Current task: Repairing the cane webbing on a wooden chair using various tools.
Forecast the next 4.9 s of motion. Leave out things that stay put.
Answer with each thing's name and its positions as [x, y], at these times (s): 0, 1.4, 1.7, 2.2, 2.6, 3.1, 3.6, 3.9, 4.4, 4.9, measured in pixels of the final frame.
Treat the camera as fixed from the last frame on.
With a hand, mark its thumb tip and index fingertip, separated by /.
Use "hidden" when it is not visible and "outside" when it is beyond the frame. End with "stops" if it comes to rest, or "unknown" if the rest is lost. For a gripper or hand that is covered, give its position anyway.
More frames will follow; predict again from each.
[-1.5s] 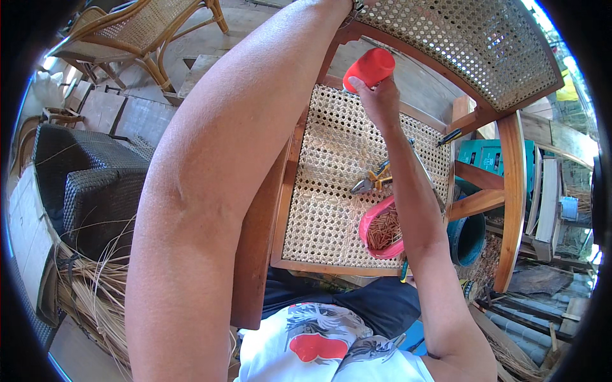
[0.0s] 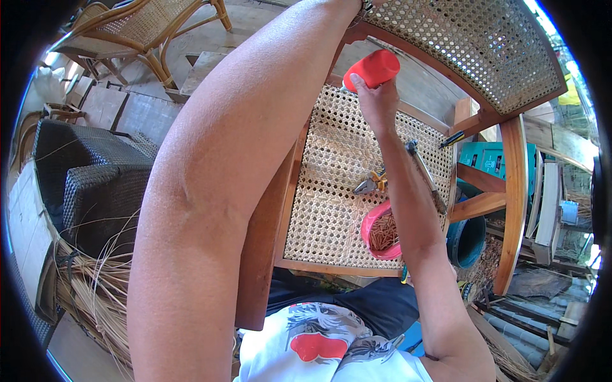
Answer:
red glue bottle: [372, 71] [361, 68] [376, 83] [373, 75] [363, 67] [372, 86] [369, 78] [365, 78] [355, 73] [374, 86]
right hand: [352, 74]/[376, 65] [344, 74]/[365, 63] [366, 73]/[377, 73] [359, 71]/[372, 68] [343, 72]/[364, 65] [363, 78]/[373, 77] [353, 74]/[364, 69] [346, 77]/[359, 73] [334, 79]/[350, 70] [365, 79]/[372, 80]

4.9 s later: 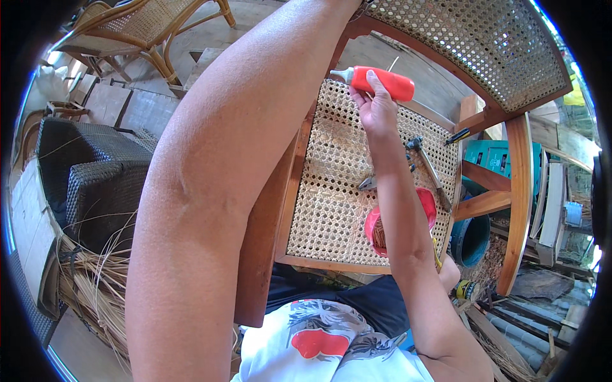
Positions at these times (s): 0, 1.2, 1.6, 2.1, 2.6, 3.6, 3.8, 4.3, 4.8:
red glue bottle: [379, 82] [358, 70] [361, 72] [371, 79] [358, 67] [368, 77] [363, 73] [348, 64] [368, 73]
right hand: [369, 74]/[377, 75] [336, 75]/[352, 67] [339, 73]/[353, 66] [357, 74]/[365, 69] [337, 72]/[349, 65] [352, 75]/[359, 71] [343, 74]/[352, 69] [330, 75]/[344, 59] [347, 78]/[358, 65]

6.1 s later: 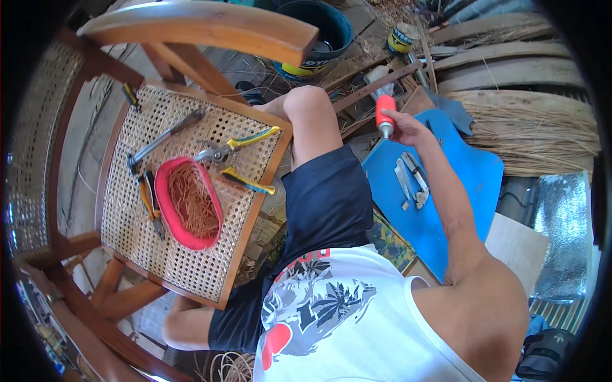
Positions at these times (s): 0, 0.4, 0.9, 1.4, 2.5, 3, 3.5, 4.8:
red glue bottle: [385, 113] [348, 127] hidden hidden hidden hidden hidden hidden
left hand: [43, 230]/[48, 225] [39, 230]/[44, 229] [25, 262]/[31, 261] unknown
right hand: [381, 109]/[380, 117] [340, 131]/[347, 132] [332, 137]/[339, 134] [341, 129]/[348, 125] [199, 180]/[193, 173] [206, 193]/[199, 179] [192, 206]/[187, 203] [191, 212]/[179, 204]

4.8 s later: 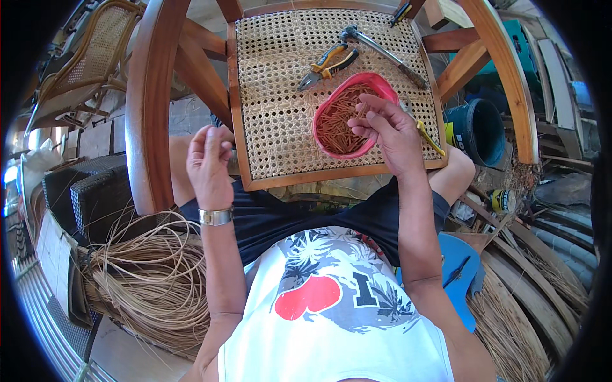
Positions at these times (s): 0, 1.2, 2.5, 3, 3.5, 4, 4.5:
small wooden peg: [358, 118] [357, 113] [371, 106] [369, 110] [368, 101] [364, 85] [351, 43]
left hand: [210, 132]/[210, 127] [349, 105]/[352, 106] [370, 125]/[370, 93] [362, 137]/[363, 109] [361, 110]/[366, 96] [357, 91]/[360, 83] [347, 48]/[347, 42]
right hand: [368, 113]/[362, 97] [358, 122]/[357, 106] [375, 103]/[373, 93] [374, 114]/[367, 97] [373, 100]/[371, 80] [370, 87]/[368, 72] [358, 44]/[359, 43]

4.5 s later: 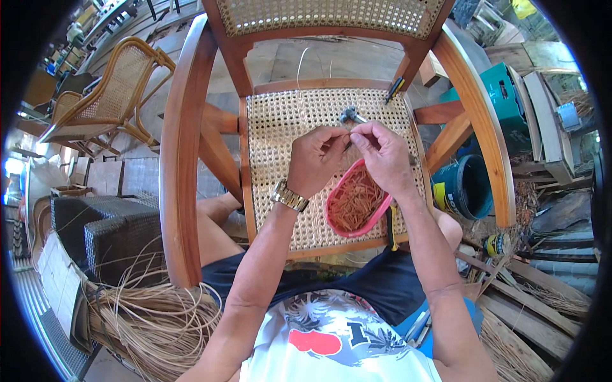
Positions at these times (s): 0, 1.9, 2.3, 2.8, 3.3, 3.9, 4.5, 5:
metal hammer: [359, 119] [359, 119] [359, 119] hidden hidden [377, 132] [326, 96] [322, 97]
long thin cane strand: [299, 67] [256, 71] [277, 62] [269, 74] [298, 69] [270, 76] [299, 68] [298, 74]
small wooden peg: [349, 135] [299, 92] [298, 92] [297, 93] hidden hidden hidden hidden
left hand: [345, 140]/[345, 133] [281, 83]/[283, 83] [289, 76]/[289, 76] [279, 86]/[277, 86] [278, 90]/[275, 87] stops
right hand: [355, 136]/[356, 134] [305, 91]/[302, 89] [303, 90]/[304, 89] [300, 91]/[301, 91] [300, 90]/[301, 90] [381, 139]/[387, 134] [332, 102]/[326, 85] [328, 105]/[319, 85]

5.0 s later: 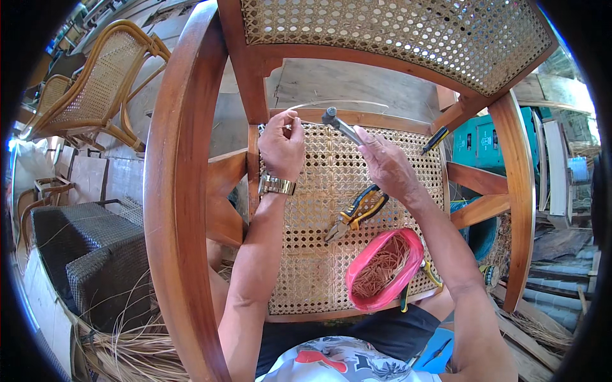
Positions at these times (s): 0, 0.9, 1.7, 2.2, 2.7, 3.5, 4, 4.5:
metal hammer: [354, 137] [354, 133] [359, 131] [354, 139] [349, 140] [401, 167] [411, 190] [411, 190]
long thin cane strand: [330, 102] [319, 71] [343, 118] [341, 112] [337, 109] [330, 91] [306, 119] hidden
left hand: [297, 120]/[294, 115] [305, 119]/[300, 118] [302, 121]/[298, 124] [300, 120]/[295, 124] [301, 119]/[294, 122] [297, 115]/[291, 112] [286, 105]/[271, 106] [310, 115]/[299, 101]
right hand: [362, 150]/[357, 124] [361, 149]/[357, 133] [366, 146]/[363, 130] [362, 150]/[357, 135] [358, 148]/[354, 135] [403, 182]/[405, 167] [427, 246]/[427, 237] [382, 270]/[385, 261]

